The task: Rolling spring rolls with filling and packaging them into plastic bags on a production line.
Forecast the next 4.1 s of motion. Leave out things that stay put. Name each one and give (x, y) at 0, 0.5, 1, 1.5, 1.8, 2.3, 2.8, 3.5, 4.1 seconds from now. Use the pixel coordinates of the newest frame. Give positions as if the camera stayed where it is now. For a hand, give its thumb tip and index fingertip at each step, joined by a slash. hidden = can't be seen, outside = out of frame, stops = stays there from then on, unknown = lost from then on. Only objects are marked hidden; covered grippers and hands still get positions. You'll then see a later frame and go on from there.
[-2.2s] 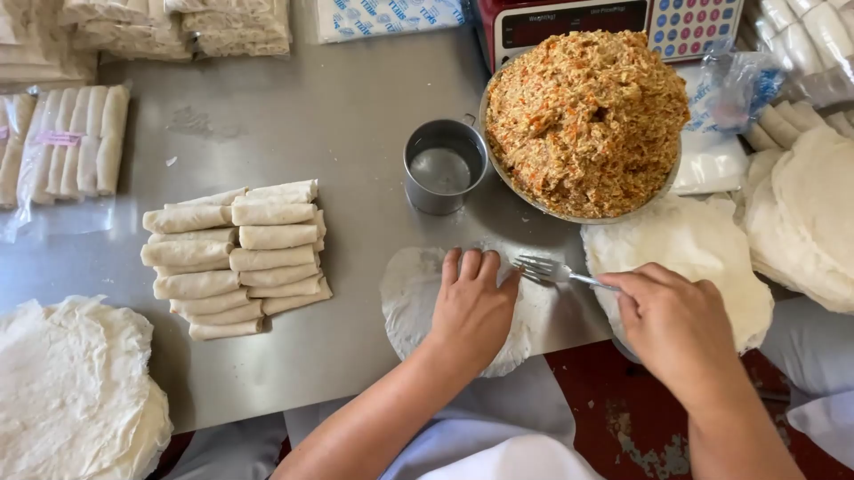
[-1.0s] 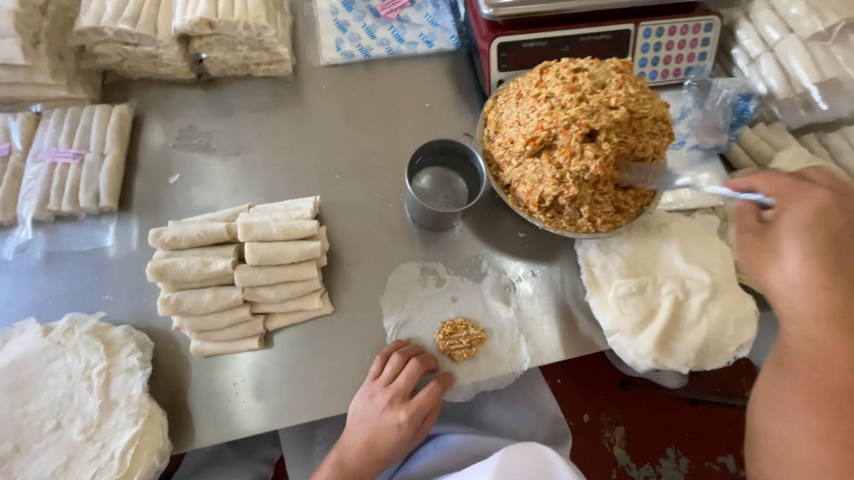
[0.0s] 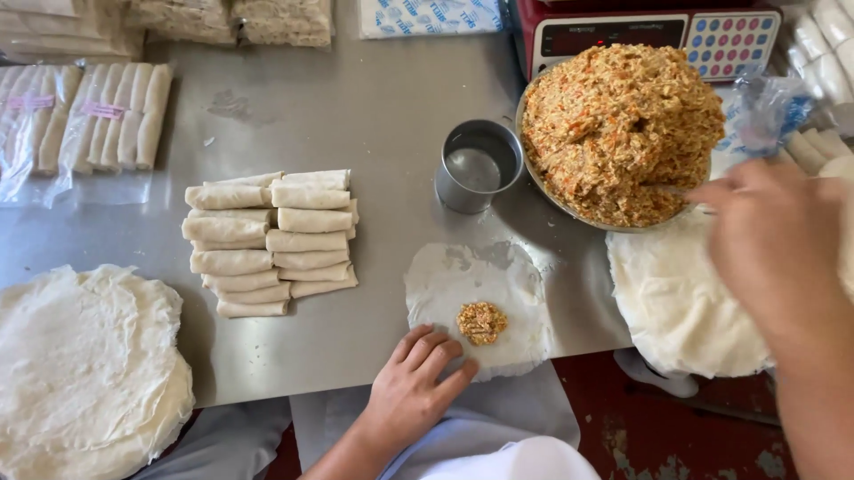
metal fork: (681, 192) (721, 199) stops
spring roll (wrapper with filling): (479, 309) (485, 280) (475, 302) (469, 288) (453, 293) (476, 288) (477, 271) (472, 270) (473, 278)
left hand: (460, 361)/(470, 363) (451, 288)/(456, 247) (446, 338)/(457, 292) (472, 343)/(487, 296) (423, 316)/(428, 308) (461, 312)/(462, 302) (471, 289)/(479, 270) (514, 177)/(492, 143) (471, 285)/(462, 281)
right hand: (752, 225)/(691, 204) (529, 300)/(518, 268) (501, 338)/(491, 296) (525, 308)/(515, 289) (495, 320)/(474, 308) (498, 308)/(477, 297) (489, 284)/(483, 269) (478, 289)/(472, 284) (478, 286)/(475, 279)

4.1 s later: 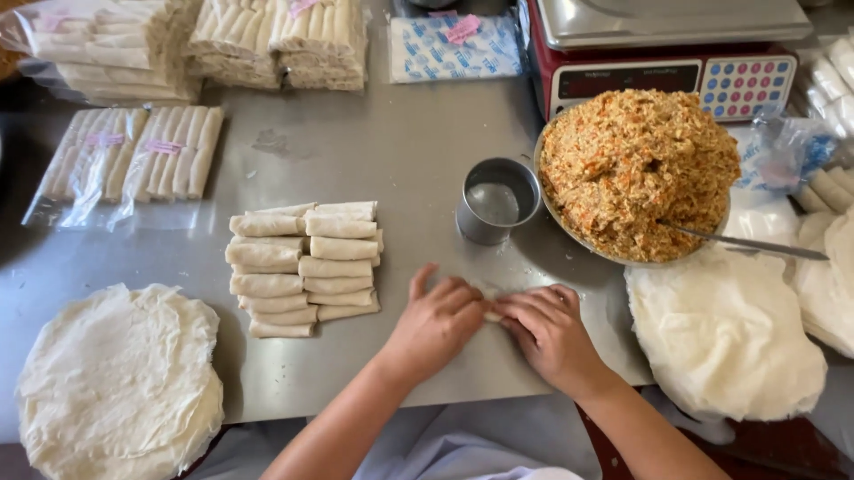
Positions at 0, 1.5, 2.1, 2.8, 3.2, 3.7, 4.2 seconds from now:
spring roll (wrapper with filling): (491, 312) (361, 246) (337, 234) stops
spring roll (wrapper with filling): hidden hidden hidden (710, 336) (751, 382) (494, 330) (490, 353)
left hand: (489, 318)/(480, 314) (337, 348)/(349, 332) (355, 339)/(366, 335) (737, 362)/(726, 360) (807, 413)/(763, 329) (448, 382)/(469, 374) (504, 238)/(511, 211)
right hand: (496, 320)/(493, 313) (384, 245)/(390, 237) (755, 361)/(745, 360) outside (803, 384)/(802, 382) (571, 361)/(569, 367) (524, 357)/(522, 334)

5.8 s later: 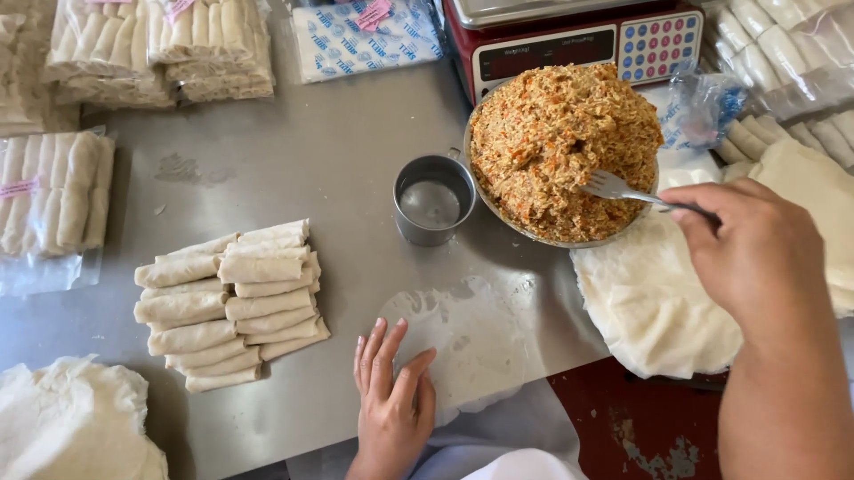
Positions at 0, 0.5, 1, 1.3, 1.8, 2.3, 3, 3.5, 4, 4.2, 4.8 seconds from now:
metal fork: (647, 197) (544, 328) (527, 354) (519, 347) (649, 201) (683, 208) stops
spring roll (wrapper with filling): (460, 341) (460, 341) (460, 341) (460, 341) (460, 341) (456, 319) (446, 319) (431, 331) (449, 322) (452, 320) (445, 306)
left hand: (412, 371)/(433, 359) (405, 372)/(426, 362) (416, 420)/(399, 383) (420, 413)/(402, 375) (421, 418)/(435, 416) (435, 343)/(444, 302) (451, 384)/(462, 340) (395, 367)/(407, 367) (434, 359)/(443, 357) (429, 350)/(440, 356) (440, 320)/(429, 307)
right hand: (673, 218)/(665, 195) (603, 346)/(577, 329) (587, 363)/(558, 344) (579, 356)/(551, 337) (736, 230)/(708, 231) (489, 343)/(463, 312) (507, 333)/(489, 320) (473, 350)/(448, 356) (474, 341)/(454, 334) (474, 343)/(458, 342) (452, 325)/(451, 310)

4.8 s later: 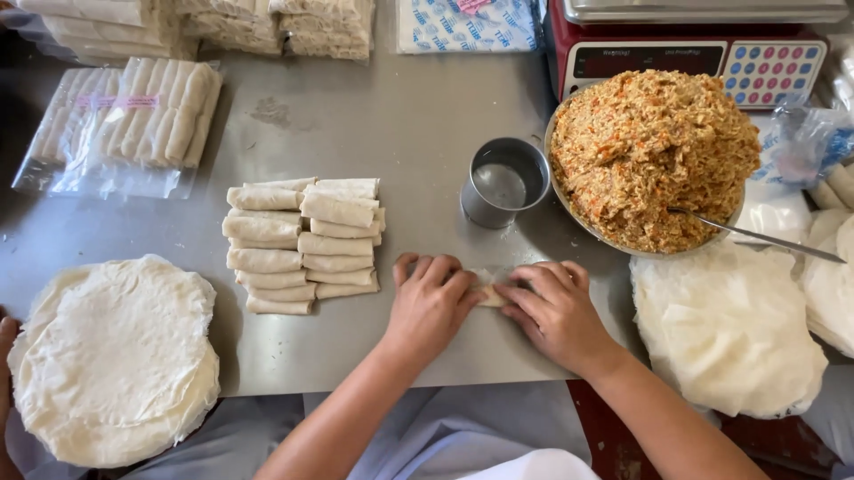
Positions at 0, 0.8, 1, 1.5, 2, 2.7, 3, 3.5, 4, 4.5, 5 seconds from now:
spring roll (wrapper with filling): (338, 209) (338, 209) (338, 209) (338, 209) (338, 209) (338, 209) (338, 209) (338, 209) (338, 209) (314, 265) (318, 319)
spring roll (wrapper with filling): (488, 292) (491, 254) (490, 280) (338, 289) (260, 205) stops
clear plastic bag: hidden hidden hidden hidden hidden hidden outside (535, 372) (487, 327) (437, 329) (437, 329)
left hand: (484, 302)/(476, 287) (471, 261)/(472, 233) (463, 269)/(473, 265) (295, 296)/(290, 290) (319, 282)/(306, 256) (449, 330)/(472, 328) (469, 346)/(473, 315) (475, 397)/(468, 326) (430, 316)/(443, 262) (281, 314)/(298, 270) (295, 315)/(309, 272)
right hand: (497, 309)/(498, 294) (524, 272)/(504, 240) (494, 296)/(489, 264) (367, 311)/(373, 275) (750, 361)/(752, 343) (759, 206)/(763, 220) outside (629, 366)/(627, 330) (517, 314)/(513, 280) (334, 296)/(326, 259) (343, 277)/(311, 249)

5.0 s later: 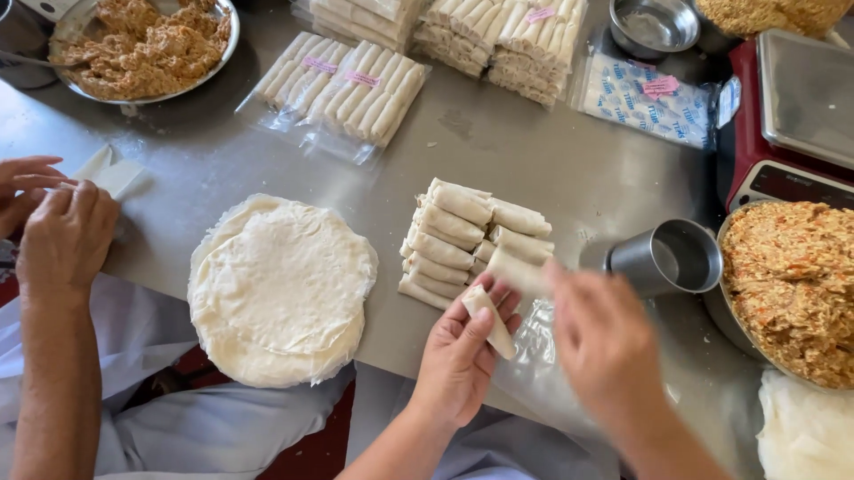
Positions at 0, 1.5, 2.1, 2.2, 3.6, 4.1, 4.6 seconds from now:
clear plastic bag: (567, 360) (567, 360) (567, 360) (567, 360) (567, 360) (609, 384) (567, 376)
bunch of spring rolls: hidden (506, 337) (500, 328) (510, 340) outside (743, 470) (676, 460)
left hand: (487, 311)/(490, 276) (532, 337)/(526, 295) (505, 324)/(505, 292) (517, 336)/(521, 303) outside (659, 432)/(645, 430) (607, 447)/(640, 426)
right hand: (560, 295)/(553, 261) (537, 355)/(532, 327) (539, 340)/(536, 316) (553, 351)/(552, 320) outside outside/(799, 464) outside/(685, 433)

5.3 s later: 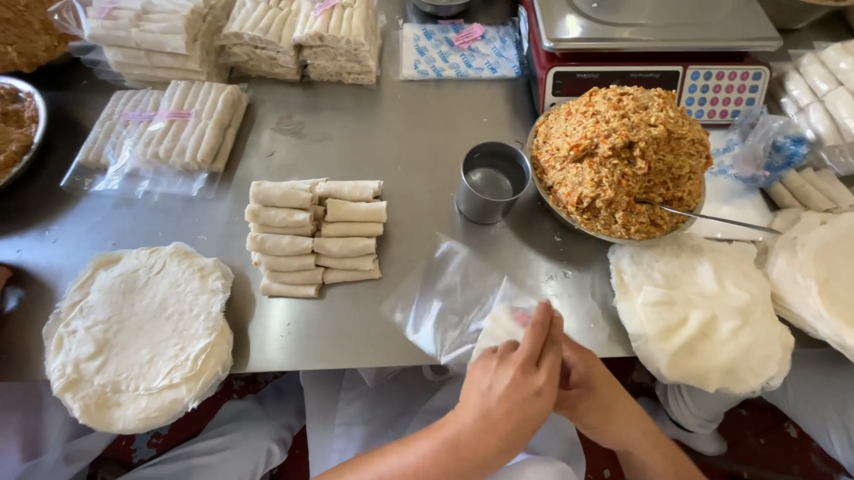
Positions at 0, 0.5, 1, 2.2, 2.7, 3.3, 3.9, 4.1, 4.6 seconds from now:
clear plastic bag: (460, 307) (455, 275) (448, 314) (403, 298) (408, 283) (430, 293) (418, 284) (425, 279) (442, 300)
bunch of spring rolls: (504, 333) (479, 301) (409, 291) (402, 285) (402, 285) (402, 285) (402, 285) (402, 285) (421, 290)
single spring roll: (355, 211) (355, 211) (355, 211) (367, 220) (505, 182) (560, 171) (449, 264) (452, 267) (464, 304)
left hand: (537, 360)/(553, 311) (533, 371)/(547, 341) (30, 319)/(41, 326) (329, 295)/(289, 263) (418, 318)/(398, 275) (498, 342)/(498, 303) (475, 330)/(475, 285) (427, 361)/(392, 308) (454, 376)/(466, 297)
right hand: (529, 378)/(530, 312) (498, 315)/(495, 263) (421, 327)/(435, 258) (360, 243)/(350, 218) (509, 204)/(506, 176) (573, 185)/(577, 170) (473, 298)/(468, 272) (503, 296)/(525, 275) (485, 359)/(498, 364)

